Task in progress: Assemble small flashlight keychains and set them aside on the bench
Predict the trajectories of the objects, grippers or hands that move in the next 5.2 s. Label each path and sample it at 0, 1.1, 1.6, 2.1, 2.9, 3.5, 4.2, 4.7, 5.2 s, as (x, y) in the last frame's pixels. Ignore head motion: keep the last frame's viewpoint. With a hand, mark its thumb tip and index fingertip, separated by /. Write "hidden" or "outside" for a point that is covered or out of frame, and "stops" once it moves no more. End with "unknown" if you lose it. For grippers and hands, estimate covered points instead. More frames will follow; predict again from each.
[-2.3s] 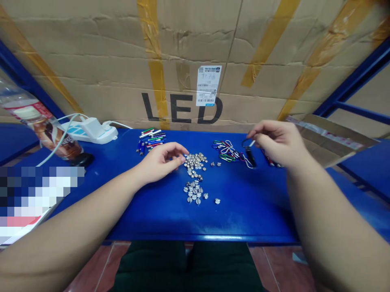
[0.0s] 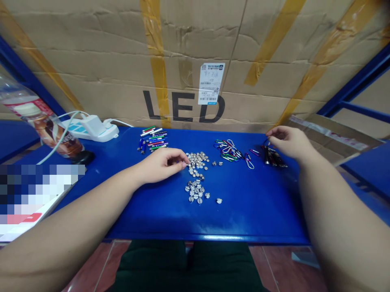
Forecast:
silver flashlight body: hidden (162, 157) (164, 157) (171, 164) (185, 167) (186, 167) (185, 163) (189, 163) (183, 158)
left hand: (186, 165)/(188, 165) (155, 145)/(161, 142) (161, 160)/(165, 157) (170, 166)/(175, 165) (191, 172)/(191, 168) (193, 174)/(193, 169) (191, 166)/(193, 162) (193, 164)/(200, 168) (183, 160)/(192, 161)
right hand: (267, 140)/(265, 138) (252, 153)/(249, 153) (240, 152)/(237, 150) (213, 167)/(209, 166) (200, 168)/(204, 171) (198, 170)/(198, 172) (206, 158)/(204, 160) (198, 171)/(194, 167) (200, 169)/(197, 164)

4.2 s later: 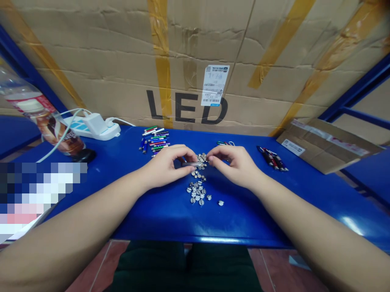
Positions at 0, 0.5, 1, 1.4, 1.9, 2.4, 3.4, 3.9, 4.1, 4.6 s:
silver button battery: (185, 162) (185, 162) (185, 162) (185, 162) (185, 162) (182, 170) hidden hidden hidden hidden
left hand: (194, 167)/(196, 164) (195, 165)/(203, 169) (186, 161)/(195, 162) (180, 169)/(186, 172) (176, 163)/(183, 167) (182, 170)/(182, 172) (194, 166)/(196, 163) (190, 168)/(197, 159) (193, 169)/(198, 162) (199, 172)/(199, 163)
right hand: (209, 159)/(206, 161) (200, 172)/(196, 168) (202, 170)/(199, 166) (204, 169)/(201, 166) (204, 169)/(202, 166) (205, 168)/(203, 168) (201, 168)/(200, 164) (201, 167)/(200, 163) (201, 167)/(200, 163) (199, 171)/(199, 168)

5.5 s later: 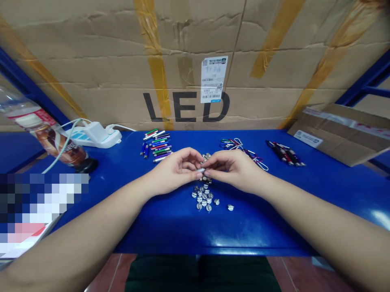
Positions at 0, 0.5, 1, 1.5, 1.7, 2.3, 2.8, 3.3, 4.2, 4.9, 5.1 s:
silver flashlight body: (196, 171) (195, 168) (194, 166) (192, 166) (189, 162) (188, 164) (188, 165) (192, 167) (189, 169) stops
left hand: (203, 176)/(202, 163) (202, 172)/(201, 162) (201, 172)/(199, 162) (199, 171)/(199, 163) (195, 164)/(200, 158) (193, 167)/(200, 162) (191, 171)/(200, 165) (196, 173)/(200, 165) (192, 174)/(197, 167) (190, 173)/(195, 168) (190, 175)/(196, 170)
right hand: (205, 174)/(202, 171) (207, 173)/(202, 169) (208, 175)/(204, 174) (215, 166)/(211, 167) (223, 162)/(219, 163) (221, 168)/(217, 166) (215, 164)/(214, 164) (209, 165)/(209, 165) (216, 168)/(213, 169) (220, 182)/(215, 183) (238, 207)/(226, 196)

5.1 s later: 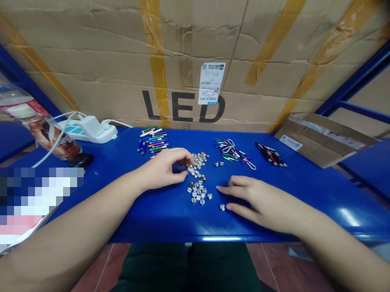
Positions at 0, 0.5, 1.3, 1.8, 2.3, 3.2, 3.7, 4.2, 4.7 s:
silver flashlight body: (185, 166) (185, 167) (191, 175) (192, 173) (191, 171) (190, 168) stops
left hand: (186, 171)/(192, 167) (186, 172)/(192, 168) (192, 182)/(199, 171) (192, 181)/(199, 171) (191, 177)/(199, 174) (191, 173)/(198, 170) (192, 173)/(199, 170) (198, 174)/(201, 165) (195, 171)/(200, 164)
right hand: (228, 201)/(218, 192) (272, 246)/(261, 242) (201, 180)/(201, 183) (206, 181)/(204, 178) (226, 202)/(227, 205) (212, 160)/(208, 161) (215, 166)/(213, 168) (206, 170)/(209, 172) (215, 171)/(212, 172)

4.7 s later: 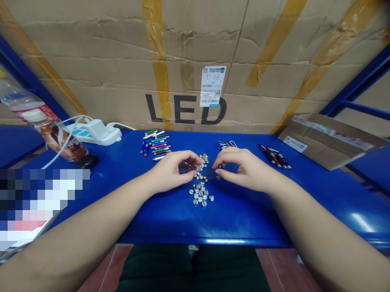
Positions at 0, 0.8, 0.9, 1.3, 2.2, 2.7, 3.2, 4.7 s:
silver flashlight body: (193, 167) (197, 168) (198, 169) (199, 170) (198, 165) (200, 171) stops
small flashlight end cap: (218, 177) (206, 164) (206, 165) (206, 169) (208, 165) (208, 171) (208, 173) (208, 170)
left hand: (196, 172)/(201, 165) (200, 171)/(207, 162) (201, 172)/(207, 164) (202, 170)/(205, 176) (201, 167)/(205, 166) (202, 173)/(205, 173) (203, 171)/(204, 177) (204, 172)/(207, 173)
right hand: (217, 172)/(213, 173) (210, 167)/(210, 167) (209, 167)/(210, 168) (210, 170)/(209, 174) (204, 167)/(207, 175) (207, 175)/(209, 180) (209, 173)/(213, 183) (206, 165)/(215, 182)

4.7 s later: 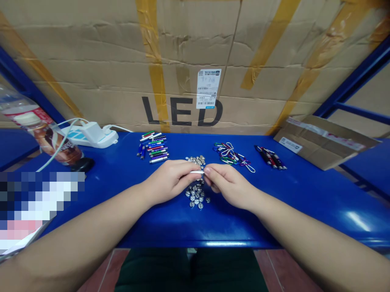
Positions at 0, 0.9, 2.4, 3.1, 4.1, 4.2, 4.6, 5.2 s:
silver flashlight body: (196, 172) (198, 174) (196, 170) (197, 172) (191, 169) (190, 169) (187, 165) (189, 162)
silver carabiner clip: hidden hidden hidden hidden hidden (241, 136) (213, 156) (200, 153)
small flashlight end cap: (204, 172) (205, 174) (203, 170) (204, 173) (199, 170) (199, 169) (195, 162) (196, 158)
left hand: (200, 174)/(203, 175) (202, 178)/(203, 175) (199, 173)/(201, 173) (198, 173)/(201, 173) (194, 171)/(196, 172) (194, 170)/(196, 171) (193, 164)/(195, 167) (193, 163)/(194, 164)
right hand: (202, 167)/(211, 184) (201, 171)/(212, 182) (203, 172)/(206, 181) (228, 145)/(222, 149) (240, 142)/(240, 145) (240, 137)/(238, 141) (209, 155)/(212, 148) (199, 158)/(201, 151)

